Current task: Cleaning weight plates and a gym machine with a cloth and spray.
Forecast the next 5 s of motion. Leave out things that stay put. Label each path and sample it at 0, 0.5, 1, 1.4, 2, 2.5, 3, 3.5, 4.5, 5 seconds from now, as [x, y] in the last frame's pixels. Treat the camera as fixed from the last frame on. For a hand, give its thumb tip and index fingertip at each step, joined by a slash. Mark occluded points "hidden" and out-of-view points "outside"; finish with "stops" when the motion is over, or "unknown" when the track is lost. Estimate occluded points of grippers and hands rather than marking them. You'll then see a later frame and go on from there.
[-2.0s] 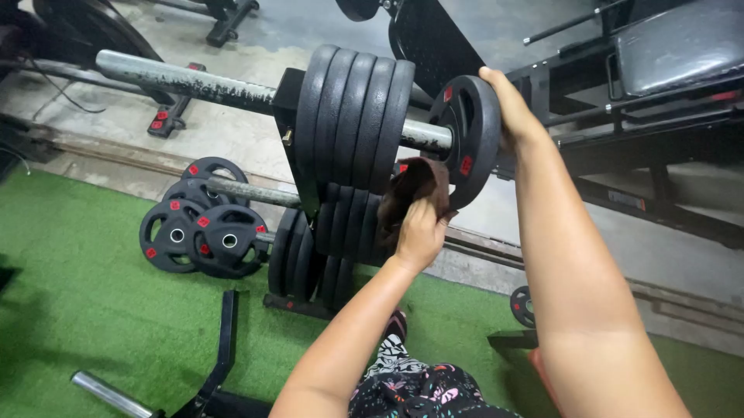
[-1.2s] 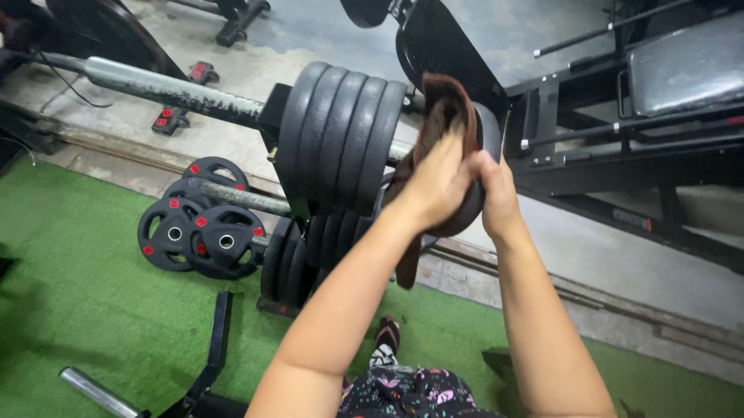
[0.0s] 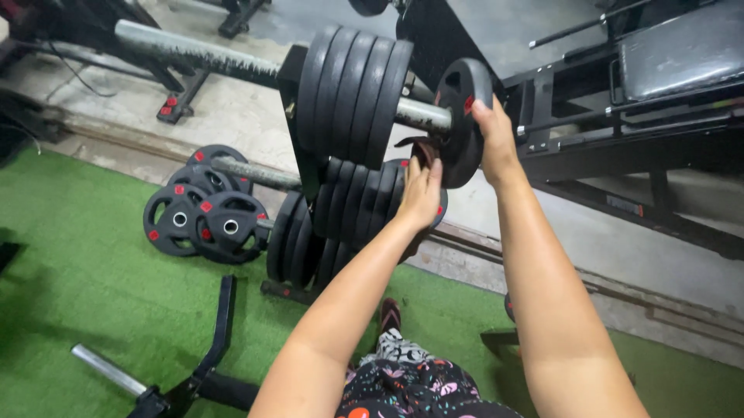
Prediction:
brown cloth: [421, 153] [416, 155] [421, 151] [428, 177] [450, 144] [433, 173] [443, 116] [428, 170] [429, 168] [430, 184]
black weight plate with red labels: [463, 122] [463, 122] [465, 126] [463, 126] [466, 127] [464, 126] [464, 132] [466, 128] [441, 126] [440, 121]
left hand: [434, 164]/[432, 157] [430, 172]/[431, 163] [431, 171]/[428, 177] [447, 194]/[442, 204] [470, 170]/[465, 160] [452, 197]/[446, 199] [477, 126]/[476, 126] [432, 173]/[437, 167] [482, 165]/[438, 158] [453, 163]/[446, 167]
right hand: [479, 104]/[464, 87] [482, 100]/[463, 87] [489, 93]/[470, 87] [487, 98]/[465, 102] [490, 101]/[467, 101] [491, 98]/[466, 104] [499, 97]/[465, 103] [492, 97]/[469, 111] [503, 95]/[480, 85] [496, 85]/[479, 48]

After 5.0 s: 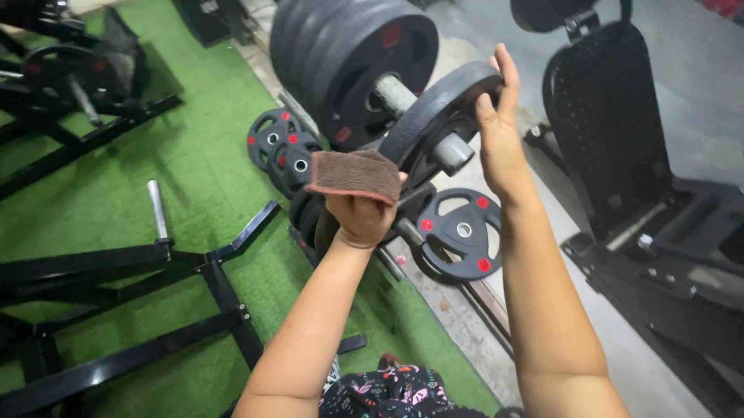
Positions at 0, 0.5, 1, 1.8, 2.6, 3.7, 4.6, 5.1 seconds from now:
brown cloth: [352, 176] [311, 118] [323, 115] [367, 224] [371, 289] outside outside [529, 416]
black weight plate with red labels: [439, 130] [397, 89] [399, 90] [367, 120] [367, 120] hidden hidden hidden
left hand: [403, 174]/[378, 168] [356, 112]/[322, 115] [359, 109]/[326, 109] [375, 218]/[362, 201] [366, 290]/[371, 278] [458, 415]/[469, 417] [509, 416]/[509, 400] [541, 362]/[545, 341]
right hand: [484, 98]/[503, 48] [429, 52]/[443, 15] [434, 52]/[443, 21] [414, 141]/[412, 113] [360, 311]/[370, 286] outside outside outside

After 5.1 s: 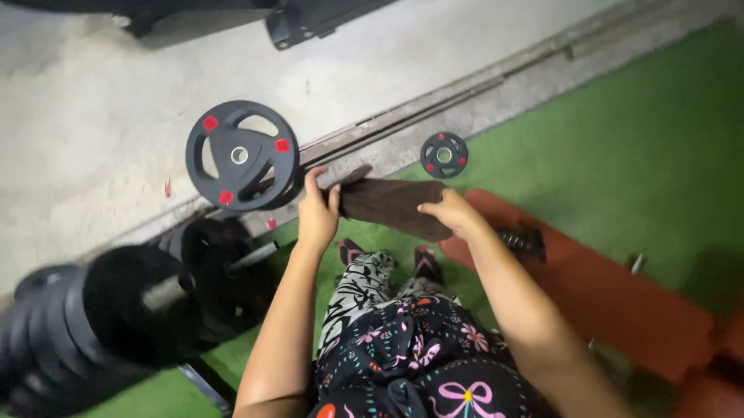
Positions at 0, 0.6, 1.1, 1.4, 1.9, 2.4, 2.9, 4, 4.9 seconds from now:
brown cloth: [393, 204] [373, 175] [384, 142] [404, 126] [400, 133] [412, 130] [411, 151] hidden outside
black weight plate with red labels: [444, 154] [444, 154] [444, 154] [444, 154] [441, 156] [447, 154] [436, 136] [262, 306] outside
left hand: [336, 190]/[320, 174] [353, 180]/[346, 167] [379, 158]/[371, 151] [390, 138]/[394, 128] [391, 147]/[397, 138] [408, 145]/[413, 138] [399, 167]/[405, 158] [269, 331]/[242, 338] outside
right hand: [420, 207]/[432, 195] [401, 189]/[403, 177] [405, 186]/[410, 184] [410, 175]/[412, 178] [413, 168]/[422, 163] [423, 170]/[432, 165] [422, 154]/[423, 156] [290, 270]/[294, 270] outside

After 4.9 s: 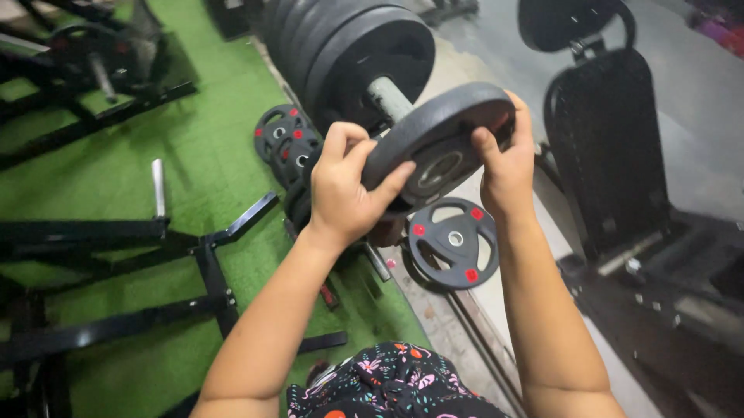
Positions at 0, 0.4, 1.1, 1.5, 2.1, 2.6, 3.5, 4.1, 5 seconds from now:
brown cloth: [389, 226] [364, 210] [364, 206] [364, 207] [322, 207] [285, 206] [430, 229] [399, 144] [350, 142]
black weight plate with red labels: [439, 149] [421, 113] [415, 116] [414, 119] [402, 113] [394, 111] [383, 84] [369, 111] [370, 75]
left hand: [407, 167]/[379, 149] [388, 129]/[357, 118] [373, 120]/[342, 113] [373, 127]/[345, 117] [372, 138]/[349, 119] [363, 163]/[346, 150] [389, 134]/[398, 57] [381, 159]/[389, 74] [357, 117]/[391, 68]
right hand: [478, 136]/[497, 96] [443, 96]/[453, 62] [449, 93]/[460, 57] [464, 96]/[465, 67] [477, 106]/[485, 84] [409, 220]/[409, 221] [479, 219]/[486, 207] [410, 44]/[425, 45] [330, 136]/[386, 106]

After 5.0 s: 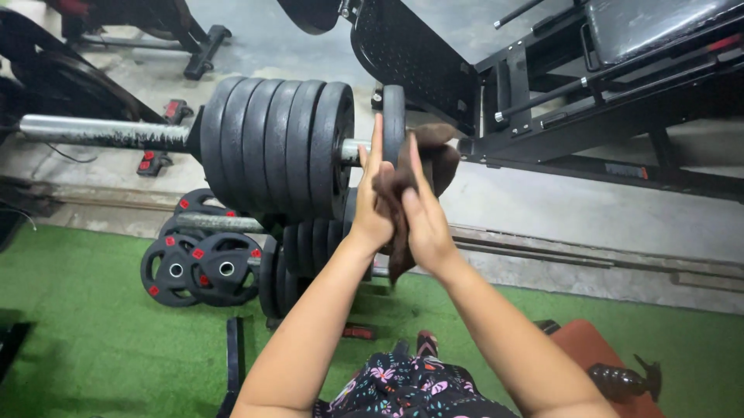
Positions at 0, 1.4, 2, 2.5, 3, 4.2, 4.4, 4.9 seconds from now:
brown cloth: [416, 186] [423, 184] [404, 156] [409, 169] [405, 132] [450, 73] [416, 106] [400, 106]
black weight plate with red labels: [393, 134] [406, 124] [384, 153] [384, 119] [385, 131] [435, 131] [421, 155] [450, 131]
left hand: [399, 168]/[374, 120] [398, 128]/[393, 96] [385, 176]/[373, 131] [396, 163]/[369, 98] [388, 149]/[368, 105] [412, 152]/[387, 114] [402, 158]/[377, 153] [419, 144]/[394, 142]
right hand: [405, 194]/[411, 144] [425, 174]/[418, 128] [403, 95]/[412, 67] [418, 126]/[406, 96] [407, 64]/[384, 64] [461, 67]/[445, 33] [397, 135]/[379, 106] [402, 68]/[371, 80]

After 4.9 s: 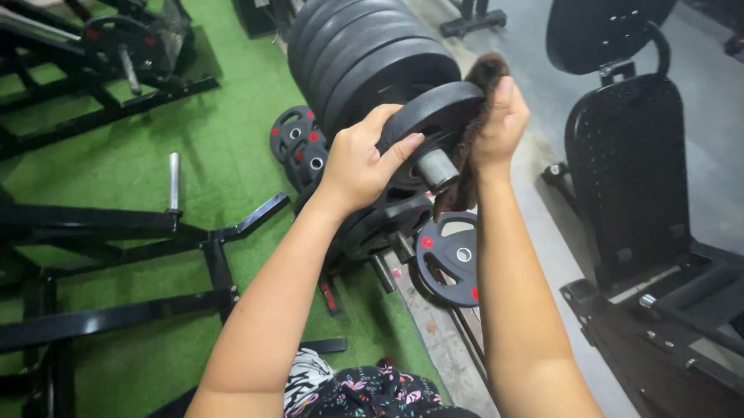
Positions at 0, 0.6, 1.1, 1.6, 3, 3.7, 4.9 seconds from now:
brown cloth: [477, 122] [482, 141] [457, 201] [429, 128] [370, 261] [309, 257] [416, 133]
black weight plate with red labels: [430, 137] [422, 148] [415, 153] [406, 167] [421, 145] [396, 157] [403, 171]
left hand: [420, 141]/[408, 121] [389, 187]/[376, 161] [387, 194]/[366, 160] [410, 143]/[408, 125] [380, 182]/[369, 159] [311, 222]/[339, 215] [466, 85]/[467, 100]
right hand: [507, 83]/[478, 76] [520, 110]/[491, 96] [505, 157]/[478, 160] [411, 91]/[421, 79] [389, 204]/[378, 202] [297, 242]/[293, 216] [450, 128]/[479, 94]

